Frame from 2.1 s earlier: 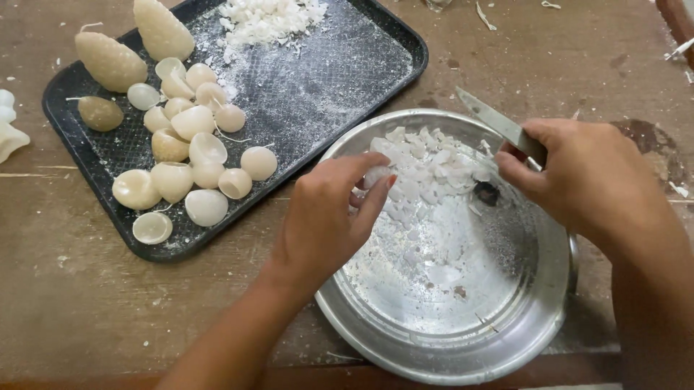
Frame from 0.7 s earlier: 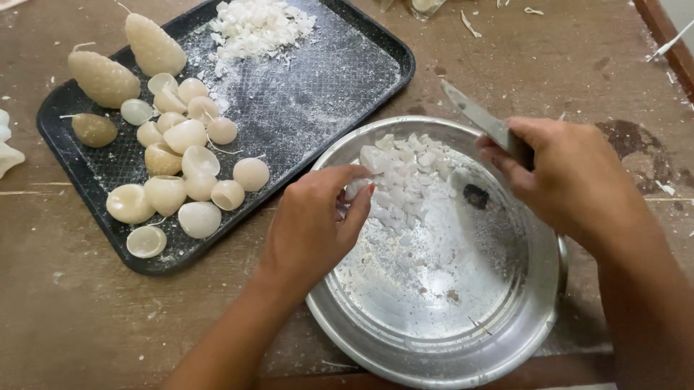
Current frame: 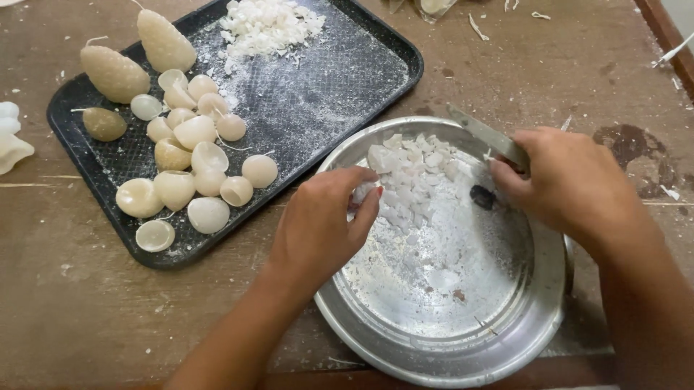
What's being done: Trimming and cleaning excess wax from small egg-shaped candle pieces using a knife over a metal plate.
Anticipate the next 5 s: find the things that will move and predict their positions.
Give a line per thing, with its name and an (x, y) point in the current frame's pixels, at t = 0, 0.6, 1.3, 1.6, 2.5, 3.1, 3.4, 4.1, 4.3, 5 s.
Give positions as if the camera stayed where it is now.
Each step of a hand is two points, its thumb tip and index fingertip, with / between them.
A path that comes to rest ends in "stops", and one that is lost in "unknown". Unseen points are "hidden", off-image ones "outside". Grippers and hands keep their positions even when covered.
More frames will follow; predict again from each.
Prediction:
knife with black and blue handle: (514, 155) (498, 174) (489, 275) (501, 281) (460, 265) (476, 195) (471, 210) (479, 215) (481, 212) (466, 202)
small white wax chunk: (364, 193) (364, 199) (346, 193) (347, 196) (337, 191) (330, 195) (332, 191) (333, 188) (333, 192) (378, 218)
left hand: (378, 191)/(374, 177) (383, 195)/(374, 187) (359, 185)/(358, 177) (360, 184)/(359, 179) (351, 180)/(354, 175) (343, 180)/(341, 182) (348, 179)/(345, 180) (348, 178)/(350, 172) (350, 178)/(352, 173) (386, 236)/(377, 210)
right hand: (498, 175)/(516, 184) (478, 215)/(487, 198) (497, 298)/(461, 290) (500, 307)/(475, 295) (455, 285)/(435, 277) (466, 206)/(461, 197) (456, 228)/(447, 221) (461, 234)/(449, 224) (471, 229)/(460, 223) (450, 219)/(449, 211)

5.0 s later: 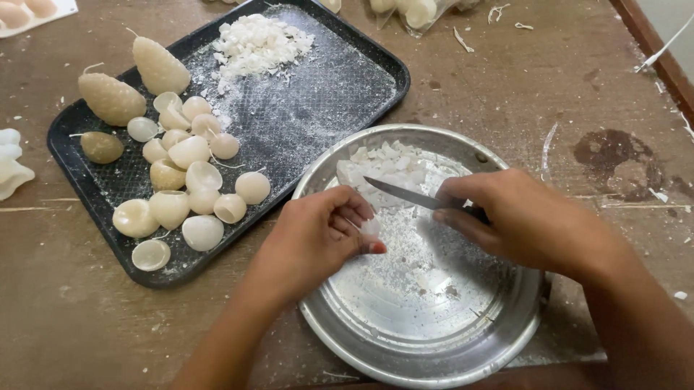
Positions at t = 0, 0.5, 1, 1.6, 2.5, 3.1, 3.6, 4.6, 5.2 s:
knife with black and blue handle: (452, 209) (427, 213) (435, 224) (402, 268) (401, 270) (401, 273) (399, 273) (414, 262) (407, 261)
small white wax chunk: (368, 227) (372, 252) (371, 257) (366, 253) stops
left hand: (376, 245)/(367, 220) (376, 287)/(365, 236) (360, 269)/(348, 229) (375, 155)/(395, 125) (380, 178)/(393, 144) (392, 176)/(393, 139) (401, 178)/(395, 138) (405, 165)/(399, 135) (402, 175)/(398, 134)
right hand: (438, 226)/(438, 219) (412, 236)/(410, 203) (435, 238)/(436, 233) (399, 287)/(412, 271) (408, 290)/(419, 285) (423, 299)/(423, 283) (420, 291)/(422, 287) (420, 281)/(422, 260) (419, 281)/(424, 272)

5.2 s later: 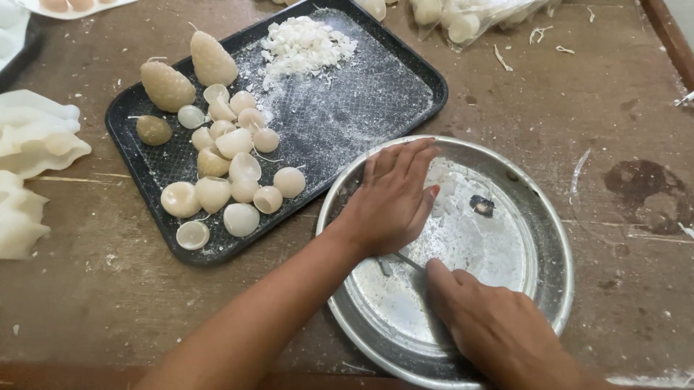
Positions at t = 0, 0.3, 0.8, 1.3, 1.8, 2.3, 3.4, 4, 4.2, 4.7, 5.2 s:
knife with black and blue handle: (426, 272) (420, 270) (443, 276) (438, 270) (441, 260) (448, 280) (459, 239) (451, 243) (451, 244) (448, 244) (456, 240)
left hand: (431, 188)/(431, 148) (429, 194)/(434, 153) (434, 182)/(433, 150) (442, 181)/(437, 147) (445, 171)/(443, 141) (415, 188)/(412, 171) (387, 244)/(387, 243) (376, 246)/(382, 246) (373, 245)/(381, 248) (373, 241)/(381, 249) (389, 228)/(400, 212)
right hand: (437, 293)/(442, 284) (442, 292)/(443, 287) (449, 300)/(456, 287) (445, 291)/(448, 275) (442, 275)/(446, 263) (456, 300)/(458, 289) (459, 252)/(446, 233) (457, 258)/(437, 239) (456, 262)/(437, 241) (443, 262)/(435, 247) (457, 257)/(451, 236)

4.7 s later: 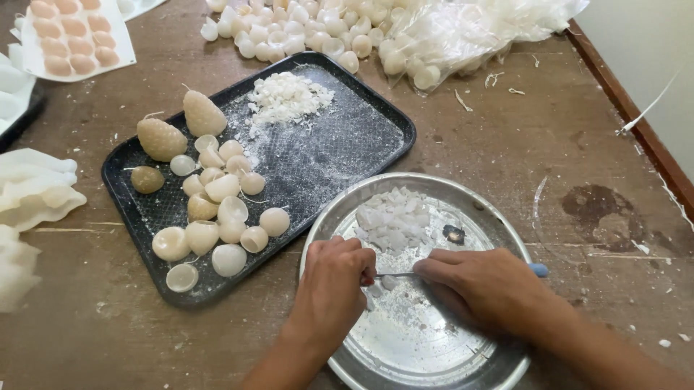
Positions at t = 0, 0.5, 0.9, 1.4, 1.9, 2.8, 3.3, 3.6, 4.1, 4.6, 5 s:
knife with black and blue handle: (432, 273) (439, 268) (450, 281) (443, 291) (451, 301) (448, 299) (450, 303) (450, 302) (447, 295) (441, 294) (438, 297)
left hand: (361, 273)/(369, 281) (374, 260)/(383, 245) (400, 285)/(395, 265) (400, 289)/(394, 265) (396, 276)/(382, 272) (395, 280)/(383, 276) (387, 258)/(390, 256) (378, 255)/(382, 264) (372, 254)/(379, 262) (372, 258)/(377, 264) (374, 259)/(380, 257)
right hand: (428, 291)/(420, 277) (441, 286)/(435, 265) (450, 300)/(444, 281) (434, 303)/(439, 286) (447, 314)/(446, 280) (440, 318)/(429, 277) (438, 318)/(425, 278) (436, 318)/(426, 278) (440, 313)/(425, 277) (440, 314)/(419, 269) (430, 309)/(416, 276)

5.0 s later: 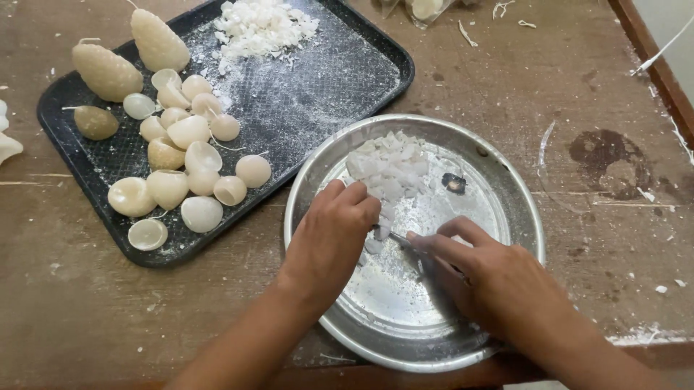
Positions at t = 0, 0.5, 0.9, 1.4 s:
knife with black and blue handle: (432, 257) (453, 242) (473, 246) (438, 262)
left hand: (363, 220)/(370, 218) (389, 223)/(376, 209) (389, 238)/(381, 229) (371, 236)/(354, 226)
right hand: (423, 270)/(408, 236) (446, 254)/(429, 221) (466, 265)/(456, 230) (426, 274)/(420, 234)

